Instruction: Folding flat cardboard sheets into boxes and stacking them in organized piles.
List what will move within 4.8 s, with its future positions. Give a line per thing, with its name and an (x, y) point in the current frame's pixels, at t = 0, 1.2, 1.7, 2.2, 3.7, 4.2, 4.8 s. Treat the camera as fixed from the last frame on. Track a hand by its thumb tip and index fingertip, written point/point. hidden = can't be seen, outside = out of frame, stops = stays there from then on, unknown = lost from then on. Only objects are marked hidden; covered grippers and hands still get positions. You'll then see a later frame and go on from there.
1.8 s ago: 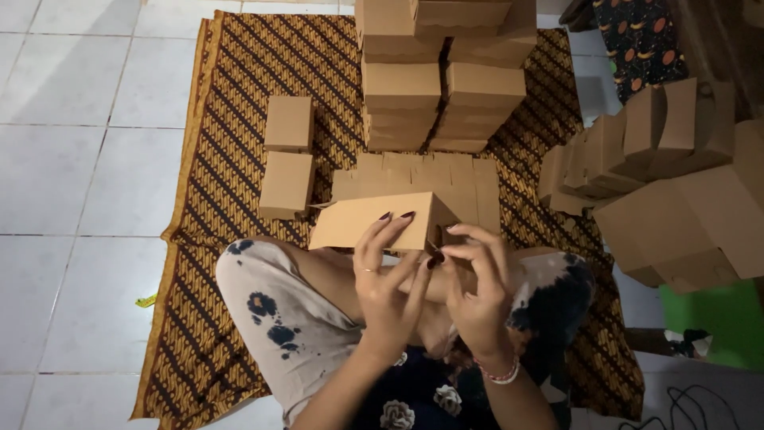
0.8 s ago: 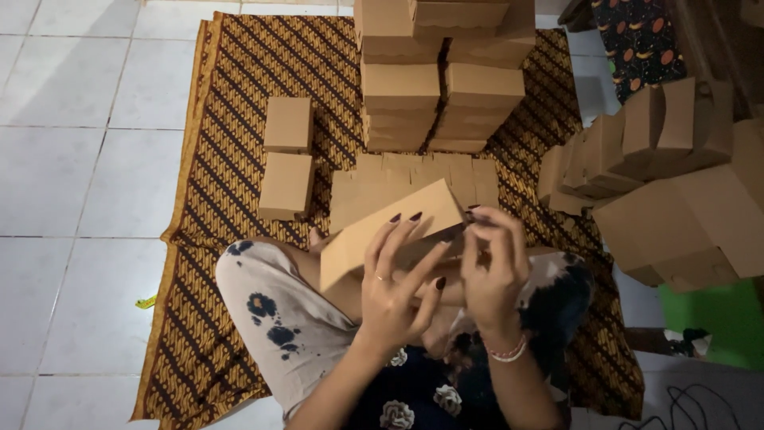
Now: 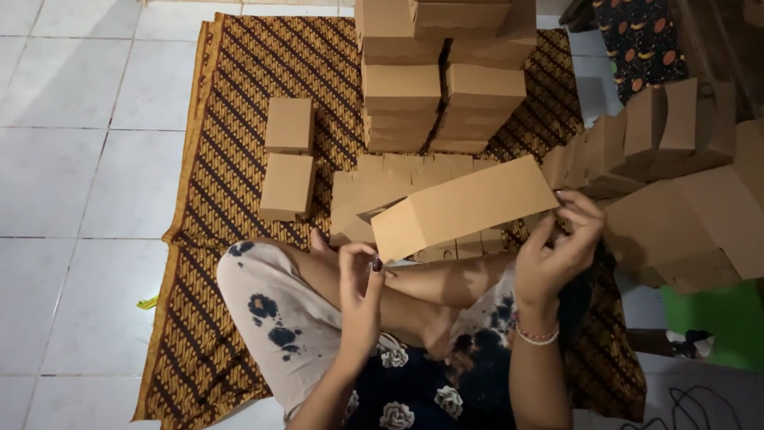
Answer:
brown cardboard box blank: (463, 208) (448, 234) (422, 228) (429, 223) (414, 225) (412, 229) (407, 229)
left hand: (383, 268)/(375, 250) (418, 267)/(418, 256) (438, 291)/(437, 259) (444, 297)/(440, 261) (440, 241)/(441, 223) (442, 252)/(435, 225) (441, 246)/(433, 220)
right hand: (550, 212)/(560, 212) (536, 226)/(546, 183) (466, 254)/(473, 212) (444, 267)/(435, 259) (453, 224)/(451, 222) (453, 228)/(461, 222) (451, 230)/(458, 225)

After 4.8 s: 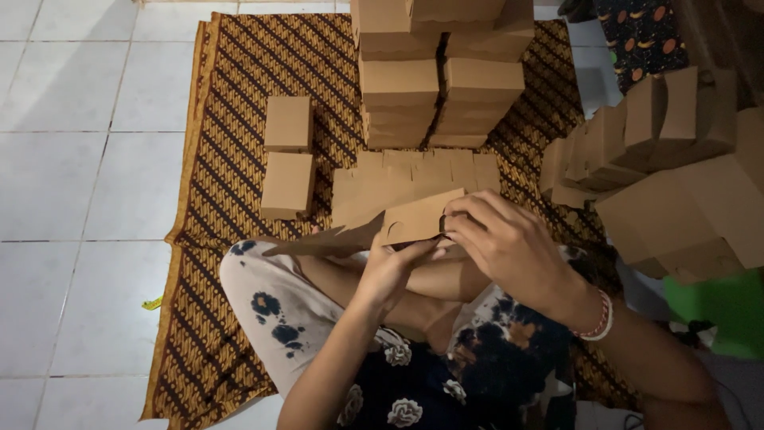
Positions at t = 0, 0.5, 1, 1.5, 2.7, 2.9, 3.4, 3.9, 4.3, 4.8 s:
brown cardboard box blank: (403, 227) (404, 229) (403, 230) (404, 231) (403, 233) (405, 231) (405, 228) (420, 227) (427, 230) (426, 233)
left hand: (438, 243)/(429, 218) (437, 243)/(431, 219) (435, 248)/(431, 227) (435, 244)/(434, 226) (408, 228)/(418, 232) (398, 223)/(411, 230) (398, 222)/(414, 216) (424, 226)/(440, 222) (379, 206)/(416, 235) (385, 218)/(405, 228)
right hand: (448, 227)/(454, 221) (448, 232)/(454, 225) (448, 233)/(454, 223) (449, 234)/(455, 226) (458, 227)/(460, 230) (465, 220)/(450, 215) (466, 217)/(454, 211) (444, 228)/(435, 222) (451, 226)/(446, 229) (452, 229)/(445, 231)

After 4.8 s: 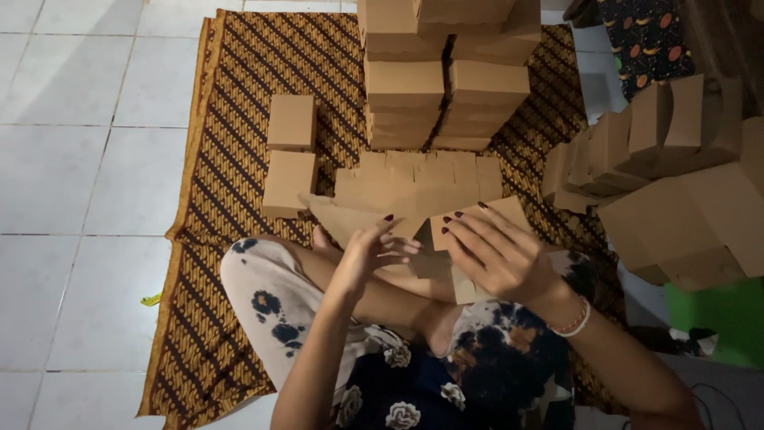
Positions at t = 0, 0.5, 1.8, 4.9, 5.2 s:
brown cardboard box blank: (430, 233) (424, 227) (408, 226) (400, 218) (398, 219)
left hand: (388, 218)/(408, 228) (392, 219)/(400, 219) (434, 228)/(439, 220) (390, 231)/(408, 210) (430, 218)/(417, 218)
right hand: (455, 230)/(449, 232) (463, 222)/(461, 223) (451, 188)/(458, 193) (440, 220)/(433, 215) (450, 218)/(436, 204)

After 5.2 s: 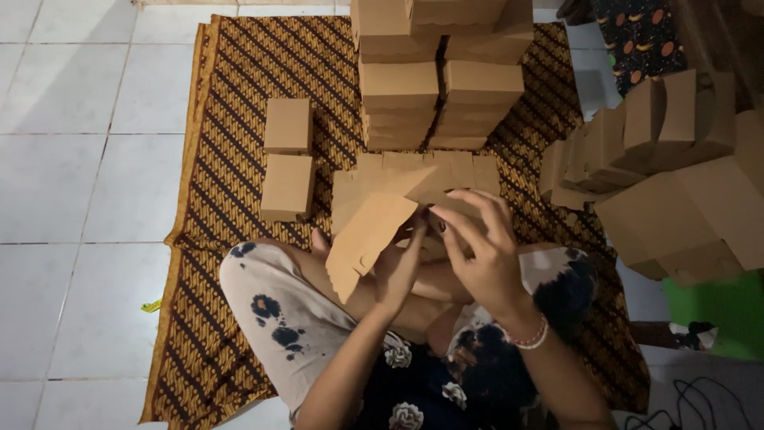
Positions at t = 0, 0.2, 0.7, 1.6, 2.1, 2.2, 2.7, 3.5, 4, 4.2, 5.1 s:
brown cardboard box blank: (394, 222) (397, 226) (403, 227) (427, 228) (433, 241) (431, 235) (428, 239) (417, 212) (413, 208) stops
left hand: (426, 220)/(414, 220) (428, 239)/(422, 231) (443, 249)/(434, 253) (458, 257)/(449, 236) (393, 220)/(406, 241) (392, 220)/(405, 240) (392, 228)/(392, 244) (412, 215)/(410, 203) (420, 215)/(420, 198) (420, 218)/(420, 196) (418, 216)/(413, 195)
right hand: (446, 220)/(432, 207) (426, 234)/(418, 220) (410, 248)/(409, 248) (451, 216)/(449, 214) (447, 229)/(443, 220) (447, 227)/(442, 220) (445, 220)/(442, 222) (455, 196)/(452, 195) (449, 193)/(450, 194) (444, 194)/(448, 195) (437, 199)/(439, 202)

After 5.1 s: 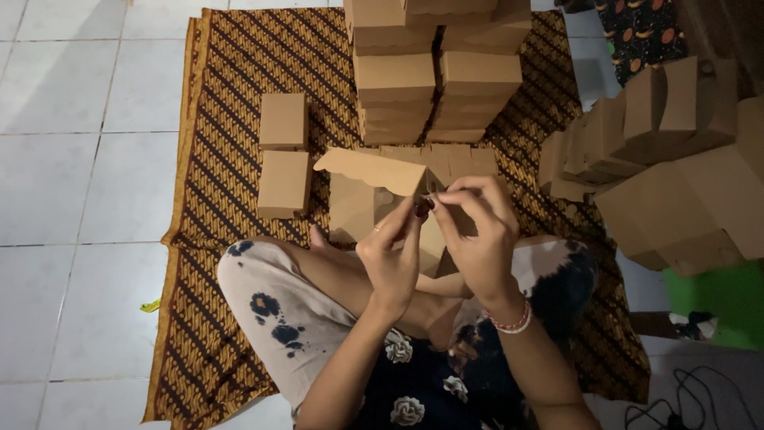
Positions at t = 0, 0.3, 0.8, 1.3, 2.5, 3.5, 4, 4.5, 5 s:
brown cardboard box blank: (408, 203) (406, 203) (402, 204) (401, 202) (499, 161) (461, 175) (429, 225) (428, 237) (429, 255)
left hand: (417, 212)/(411, 191) (405, 214)/(399, 190) (414, 220)/(407, 192) (430, 229)/(420, 193) (382, 213)/(346, 176) (368, 202)/(378, 177) (361, 223)/(395, 216) (371, 235)/(410, 232) (357, 225)/(378, 217)
right hand: (435, 195)/(437, 198) (436, 195)/(435, 196) (432, 198)/(431, 198) (434, 206)/(432, 201) (603, 198)/(621, 204) (540, 208)/(562, 199) (475, 216)/(505, 167) (470, 211)/(455, 188) (478, 221)/(447, 223)

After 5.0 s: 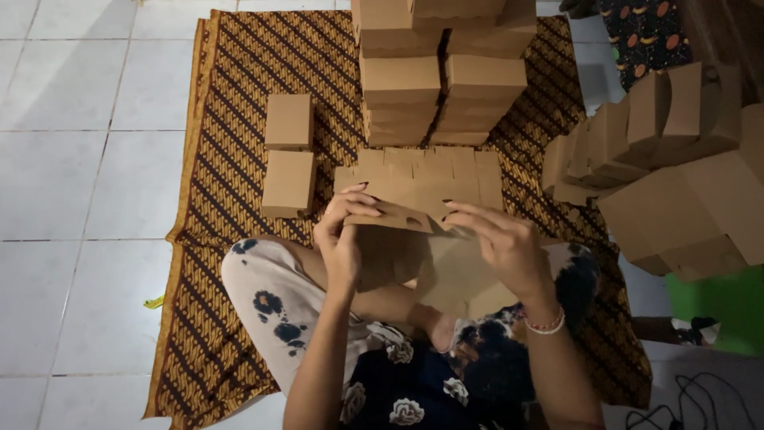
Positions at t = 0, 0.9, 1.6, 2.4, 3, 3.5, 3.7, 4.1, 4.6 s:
brown cardboard box blank: (430, 251) (427, 250) (426, 252) (431, 232) (423, 221) stops
left hand: (360, 220)/(381, 212) (373, 218)/(393, 209) (383, 231)/(405, 208) (414, 227)/(392, 220) (433, 227)/(430, 222) (422, 217)/(431, 217) (415, 222)/(420, 215) (420, 218)/(425, 217) (419, 216)/(425, 226)
right hand: (478, 219)/(448, 220) (446, 231)/(437, 217) (439, 229)/(436, 223) (451, 205)/(452, 205) (444, 200)/(445, 198) (438, 203)/(441, 205) (435, 206)/(437, 207) (436, 206)/(438, 211) (436, 211)/(435, 214)

